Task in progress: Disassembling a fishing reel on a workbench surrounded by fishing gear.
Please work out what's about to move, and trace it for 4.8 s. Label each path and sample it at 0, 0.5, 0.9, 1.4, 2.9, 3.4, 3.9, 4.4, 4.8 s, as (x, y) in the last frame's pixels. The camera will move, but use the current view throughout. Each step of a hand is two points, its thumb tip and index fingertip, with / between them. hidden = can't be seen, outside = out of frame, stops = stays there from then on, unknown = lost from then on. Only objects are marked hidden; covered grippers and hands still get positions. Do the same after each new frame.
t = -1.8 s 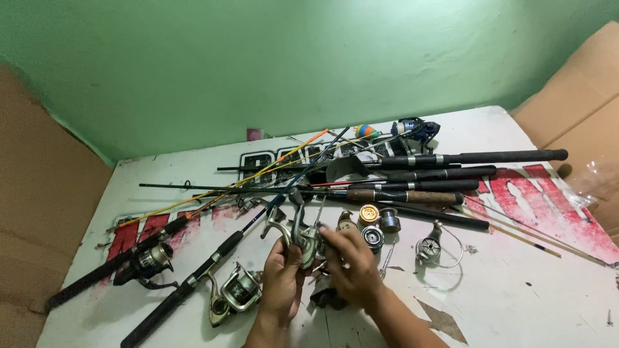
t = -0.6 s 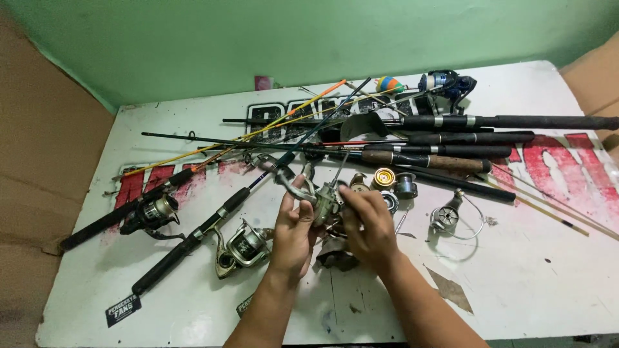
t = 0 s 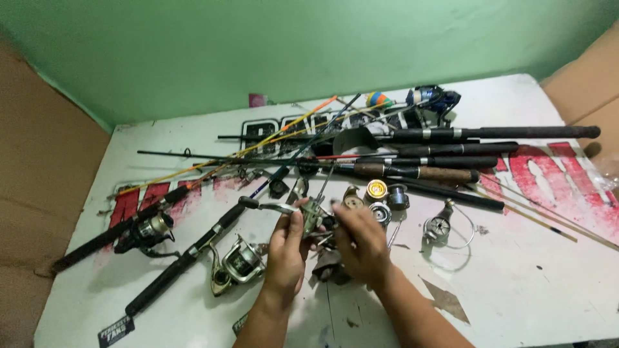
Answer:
silver spinning reel body with crank handle: (310, 217) (305, 217) (304, 217) (305, 219) (304, 220) (308, 224) (305, 224) (304, 227) (304, 229)
small folded piece of dark sandpaper: (331, 222) (324, 216) (320, 221) (321, 222) (325, 223) (327, 224) (326, 224) (324, 225) (320, 230)
left hand: (295, 216)/(310, 201) (285, 216)/(311, 207) (282, 215)/(322, 215) (290, 217)/(316, 214) (288, 216)/(308, 205) (290, 214)/(309, 209) (286, 214)/(312, 211) stops
right hand: (336, 225)/(333, 208) (331, 228)/(326, 209) (326, 228)/(318, 208) (326, 231)/(317, 213) (329, 227)/(323, 206) (333, 229)/(326, 212) (333, 230)/(327, 213) (331, 237)/(325, 217) (325, 235)/(319, 217)

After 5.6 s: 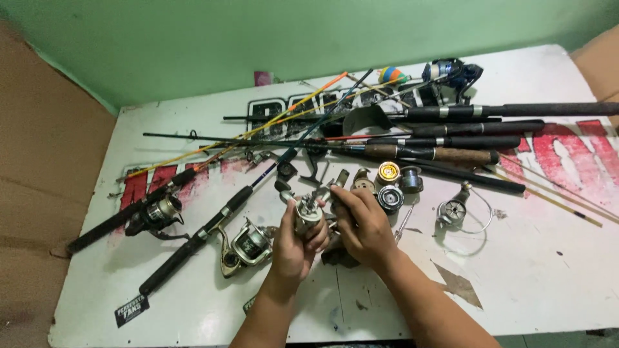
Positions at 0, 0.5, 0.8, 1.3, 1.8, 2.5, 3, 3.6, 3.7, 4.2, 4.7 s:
silver spinning reel body with crank handle: (309, 218) (310, 218) (310, 223) (306, 222) (308, 223) (306, 219) (308, 219) (305, 224) (305, 221) (317, 216) (324, 211)
small folded piece of dark sandpaper: (332, 204) (331, 206) (335, 203) (333, 201) (334, 202) (336, 202) (328, 216) (332, 204) (328, 216) (332, 209) (340, 208)
left hand: (287, 202)/(322, 204) (292, 207)/(326, 209) (292, 207)/(327, 209) (288, 206)/(323, 210) (289, 205)/(322, 210) (289, 203)/(315, 207) (289, 202)/(317, 205) (288, 203)/(317, 210) (287, 203)/(314, 205) (303, 202)/(324, 202) (307, 210)/(323, 207)
right hand: (338, 208)/(331, 185) (338, 207)/(330, 187) (341, 208)/(335, 187) (340, 207)/(334, 184) (337, 207)/(334, 182) (340, 204)/(331, 180) (329, 220)/(321, 199) (334, 211)/(331, 191) (326, 222)/(321, 202) (336, 219)/(330, 205) (345, 205)/(339, 194)

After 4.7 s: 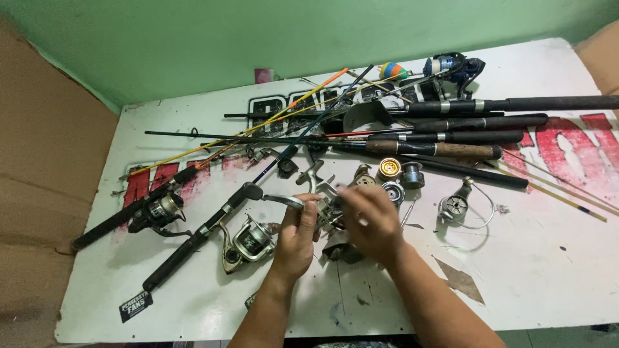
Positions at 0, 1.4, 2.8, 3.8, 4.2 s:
silver spinning reel body with crank handle: (325, 207) (304, 200) (321, 198) (316, 195) (317, 195)
small folded piece of dark sandpaper: (341, 203) (378, 172) (343, 212) (336, 204) (337, 203)
left hand: (308, 205)/(324, 203) (319, 207)/(295, 178) (324, 204)/(323, 182) (318, 198)/(316, 179) (320, 199)/(317, 182)
right hand: (346, 200)/(340, 189) (379, 174)/(380, 167) (347, 215)/(336, 205) (341, 216)/(332, 201) (341, 214)/(333, 201)

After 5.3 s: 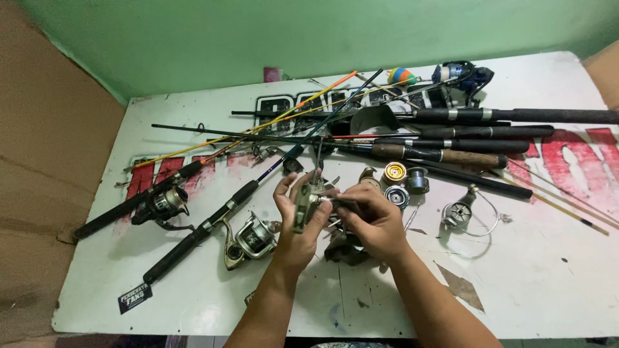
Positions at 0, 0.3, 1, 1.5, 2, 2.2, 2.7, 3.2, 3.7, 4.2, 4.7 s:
silver spinning reel body with crank handle: (310, 200) (309, 203) (324, 207) (326, 214) (311, 202) (309, 203) (320, 204) (329, 208) (319, 208) (323, 211) (324, 218)
small folded piece of dark sandpaper: (343, 204) (343, 209) (346, 199) (346, 203) (347, 208) (353, 214) (394, 193) (383, 200) (361, 190) (354, 184) (351, 195)
left hand: (328, 206)/(297, 177) (330, 209)/(311, 180) (315, 200)/(323, 189) (319, 203)/(329, 197) (300, 185)/(307, 175) (297, 187)/(302, 175) (320, 199)/(322, 181) (349, 220)/(339, 191) (303, 200)/(314, 189) (313, 208)/(320, 197) (289, 201)/(321, 201)
right hand: (337, 212)/(338, 198) (333, 217)/(335, 203) (346, 201)/(342, 186) (352, 200)/(339, 186) (342, 213)/(341, 203) (371, 214)/(338, 200) (365, 199)/(367, 191) (346, 206)/(360, 183) (373, 196)/(356, 176) (352, 194)/(357, 175) (347, 207)/(350, 184)

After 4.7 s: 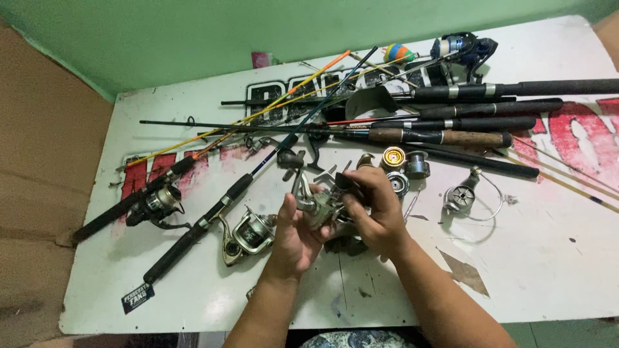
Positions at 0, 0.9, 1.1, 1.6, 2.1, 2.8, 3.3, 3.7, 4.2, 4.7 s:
silver spinning reel body with crank handle: (320, 208) (332, 201) (331, 201) (309, 195) (313, 197) (320, 195) (318, 197) (324, 197) (320, 201) (318, 200)
small folded piece of dark sandpaper: (346, 184) (379, 187) (373, 182) (345, 167) (322, 179) (334, 179) (348, 183) (361, 180) (358, 184) (342, 191)
left hand: (283, 193)/(317, 190) (323, 190)/(331, 178) (322, 188)/(331, 181) (291, 183)/(300, 178) (298, 187)/(298, 180) (319, 200)/(308, 187) (309, 198)/(308, 174) (313, 200)/(303, 170) (330, 212)/(310, 188) (318, 205)/(307, 186)
right hand: (343, 196)/(345, 173) (352, 191)/(351, 185) (347, 188)/(347, 176) (359, 175)/(345, 147) (327, 198)/(327, 177) (340, 190)/(337, 177) (326, 201)/(337, 157) (336, 188)/(336, 178) (337, 188)/(345, 161) (336, 187)/(333, 180)

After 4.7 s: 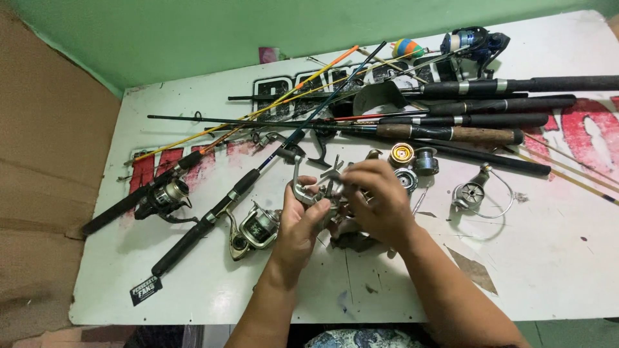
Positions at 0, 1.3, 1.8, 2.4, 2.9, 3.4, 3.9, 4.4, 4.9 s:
silver spinning reel body with crank handle: (326, 195) (317, 193) (315, 188) (334, 180) (335, 163) (331, 166) (335, 180) (336, 187) (338, 191)
small folded piece of dark sandpaper: (350, 187) (370, 158) (360, 193) (357, 194) (353, 181) (369, 175) (358, 172) (352, 177) (368, 166)
left hand: (326, 200)/(314, 181) (292, 186)/(299, 164) (285, 182)/(290, 160) (324, 192)/(315, 168) (331, 187)/(311, 162) (336, 187)/(309, 157) (330, 184)/(314, 158) (329, 188)/(321, 170) (334, 192)/(320, 169)
right hand: (344, 183)/(341, 176) (357, 168)/(371, 138) (351, 207)/(352, 190) (350, 194)/(347, 183) (356, 183)/(348, 173) (367, 178)/(363, 165) (361, 176)/(353, 167) (359, 176)/(346, 170) (369, 172)/(365, 151)

